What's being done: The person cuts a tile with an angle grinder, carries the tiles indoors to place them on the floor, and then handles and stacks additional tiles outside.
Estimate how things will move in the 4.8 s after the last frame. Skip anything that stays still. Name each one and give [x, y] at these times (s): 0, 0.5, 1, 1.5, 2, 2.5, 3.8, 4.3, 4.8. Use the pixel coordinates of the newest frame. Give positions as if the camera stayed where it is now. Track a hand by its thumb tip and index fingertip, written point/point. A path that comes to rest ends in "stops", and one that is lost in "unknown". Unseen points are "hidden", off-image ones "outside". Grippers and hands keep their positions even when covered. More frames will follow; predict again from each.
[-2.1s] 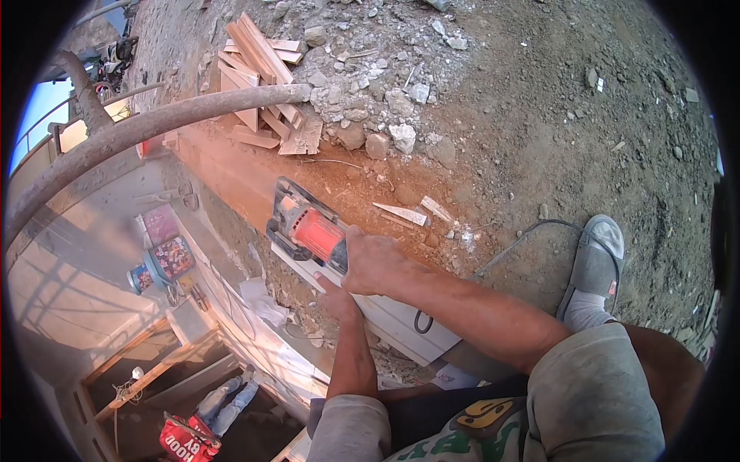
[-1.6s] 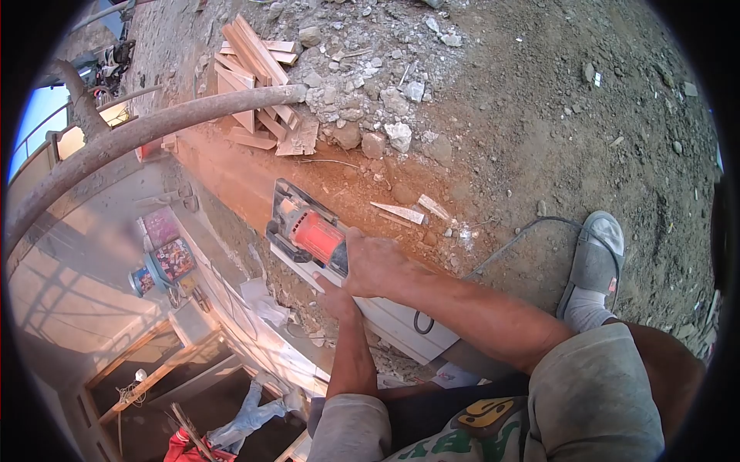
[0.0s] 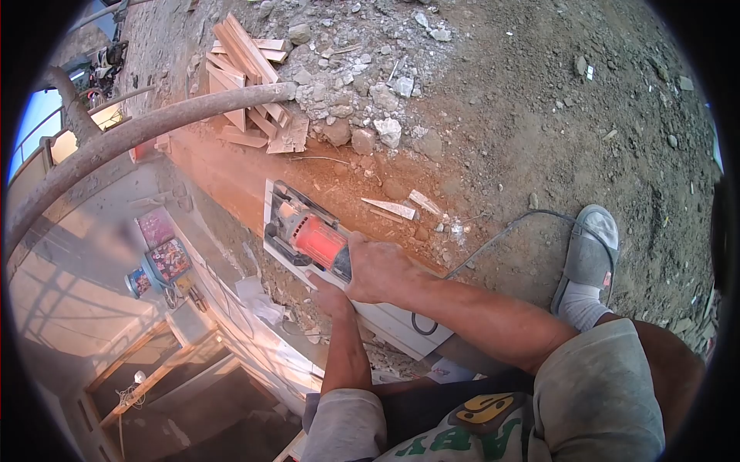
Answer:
orange angle grinder with guide plate: [312, 237] [316, 239] [321, 243] [325, 245] [330, 249] [336, 252] [350, 261] [356, 266] [363, 270]
cream tile with tan stripes: [356, 296] [355, 295] [353, 294] [351, 295] [349, 292] [349, 293] [342, 289] [341, 288] [339, 283]
left hand: [311, 271]/[327, 286] [312, 271]/[329, 284] [312, 272]/[328, 286] [314, 272]/[327, 286] [314, 274]/[327, 286] [317, 274]/[326, 283] [322, 283]/[310, 280] [323, 274]/[314, 277] [332, 273]/[308, 277]
right hand: [356, 280]/[365, 250] [360, 283]/[369, 253] [370, 290]/[374, 257] [372, 291]/[378, 258] [377, 295]/[386, 265] [384, 299]/[392, 267] [393, 310]/[404, 277] [399, 315]/[411, 281] [406, 322]/[420, 286]

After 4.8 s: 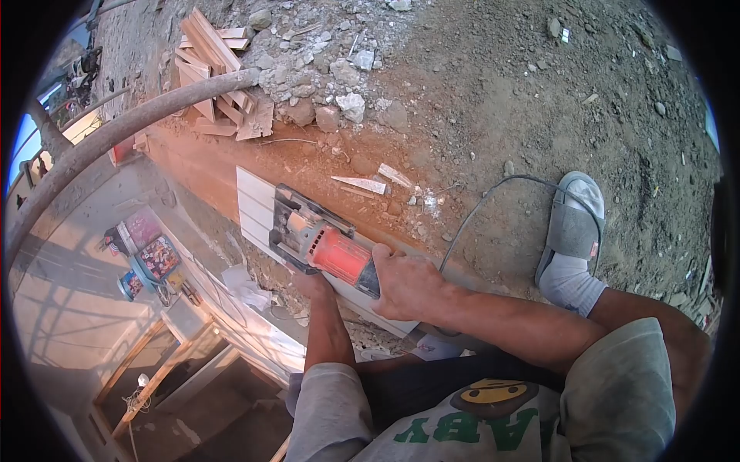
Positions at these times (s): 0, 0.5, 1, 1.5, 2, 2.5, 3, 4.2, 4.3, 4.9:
orange angle grinder with guide plate: [331, 249] [341, 256] [354, 263] [366, 272] [373, 275] [377, 279] [393, 290] [403, 294] stops
cream tile with tan stripes: [318, 263] [315, 257] [314, 256] [315, 253] [314, 248] [317, 257] [323, 257] [323, 255] [322, 254] [323, 249]
left hand: [309, 254]/[288, 260] [311, 252]/[286, 259] [286, 255]/[308, 258] [282, 258]/[308, 265] [291, 264]/[308, 263] [325, 291]/[340, 294] [345, 279]/[328, 286] [346, 276]/[334, 285] [350, 275]/[329, 283] [323, 287]/[340, 286]
right hand: [378, 300]/[390, 263] [389, 305]/[400, 269] [401, 314]/[412, 276] [418, 320]/[427, 284] [426, 322]/[433, 288] [425, 324]/[430, 289] [440, 334]/[450, 299] [445, 339]/[458, 303] stops

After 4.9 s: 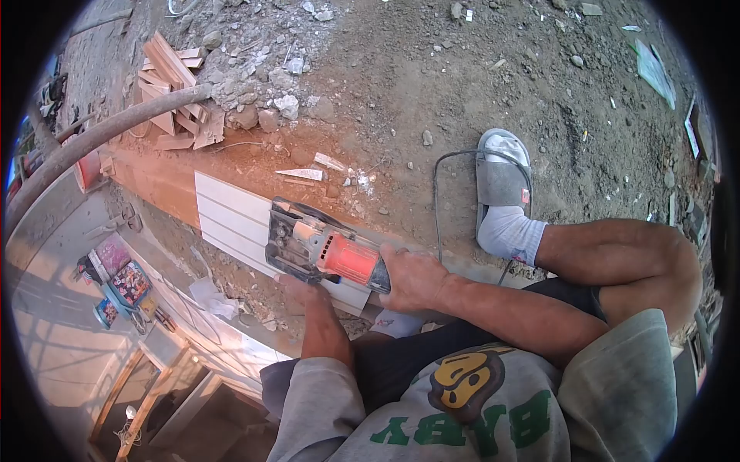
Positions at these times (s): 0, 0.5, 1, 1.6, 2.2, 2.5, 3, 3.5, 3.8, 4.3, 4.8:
orange angle grinder with guide plate: [336, 253] [343, 257] [349, 258] [355, 261] [365, 265] [367, 266] [373, 269] [383, 274] [389, 276] [396, 279] [370, 266]
left hand: [278, 274]/[295, 276] [281, 268]/[300, 273] [298, 258]/[285, 270] [297, 256]/[283, 267] [283, 270]/[296, 268] [279, 274]/[294, 269] [278, 278]/[299, 268] [277, 276]/[298, 267] [281, 276]/[301, 271] [302, 260]/[292, 275] [279, 276]/[299, 272]
right hand: [388, 293]/[392, 258] [390, 296]/[397, 262] [399, 296]/[403, 264] [406, 299]/[411, 268] [420, 303]/[420, 273] [418, 305]/[423, 273] [425, 308]/[428, 276] [432, 312]/[437, 278] [438, 315]/[443, 281] [447, 314]/[449, 285] [423, 308]/[426, 274]

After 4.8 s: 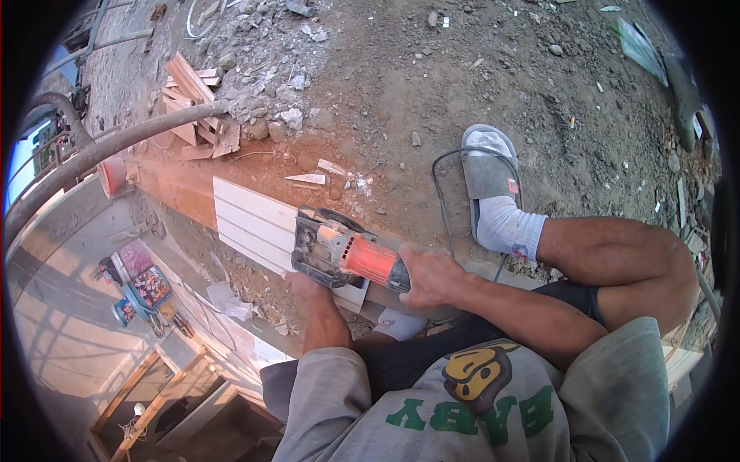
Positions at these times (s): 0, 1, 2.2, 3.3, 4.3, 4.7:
orange angle grinder with guide plate: [358, 254] [269, 262] [203, 318] [265, 88] [294, 109] [294, 109]
left hand: [284, 272]/[305, 271] [299, 244]/[288, 236] [270, 267]/[284, 235] [243, 219]/[262, 203] [280, 278]/[286, 280] [293, 278]/[307, 272]
right hand: [409, 296]/[413, 263] [345, 280]/[364, 233] [301, 292]/[308, 250] [360, 91]/[371, 56] [339, 193]/[353, 168] [330, 239]/[339, 217]

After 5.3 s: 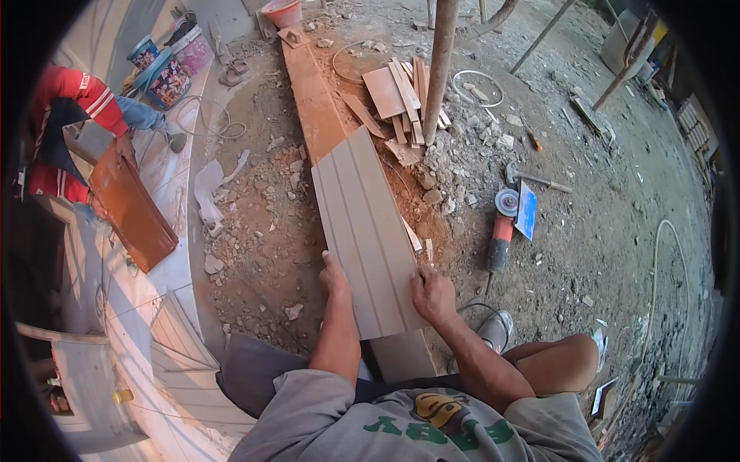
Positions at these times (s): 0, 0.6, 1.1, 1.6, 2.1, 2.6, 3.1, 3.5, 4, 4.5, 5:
cream tile with tan stripes: [368, 233] [314, 193] [312, 198] [322, 190] [347, 212] [352, 211] [347, 181] [271, 217] [198, 339] [229, 398] [224, 404]
left hand: [328, 252]/[340, 262] [319, 228]/[345, 211] [316, 239]/[339, 221] [311, 243]/[345, 233] [311, 243]/[341, 230] [319, 239]/[342, 224] [275, 237]/[301, 225] [203, 310]/[223, 287] [188, 404]/[193, 388] [225, 430]/[227, 419] [220, 435]/[228, 430]
right hand: [412, 278]/[421, 281] [393, 349]/[397, 303] [391, 355]/[389, 314] [418, 345]/[405, 310] [442, 303]/[432, 281] [434, 296]/[422, 287] [472, 334]/[461, 290] [416, 368]/[401, 314] [440, 309]/[441, 277] [514, 239]/[514, 230] [517, 246]/[518, 244]

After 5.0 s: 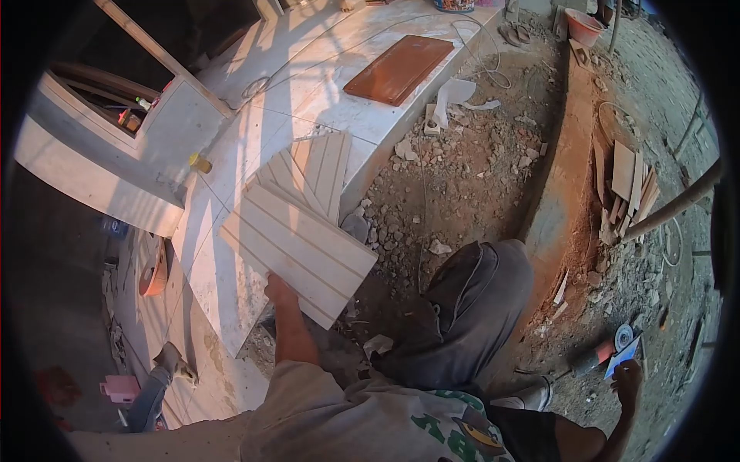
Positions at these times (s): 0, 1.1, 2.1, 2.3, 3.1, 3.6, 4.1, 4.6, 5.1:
left hand: [269, 271]/[278, 273] [240, 232]/[247, 239] [498, 100]/[499, 106] [529, 111]/[525, 118] [590, 180]/[576, 181] [420, 211]/[422, 223] [306, 227]/[312, 243] [226, 259]/[231, 261] [229, 256]/[237, 269]
right hand: [620, 369]/[619, 369] [623, 363]/[623, 362] [613, 336]/[618, 326] [609, 335]/[613, 326] [594, 322]/[595, 312] [545, 348]/[546, 341] [604, 243]/[606, 243] [530, 54]/[554, 61] [434, 27]/[453, 29]

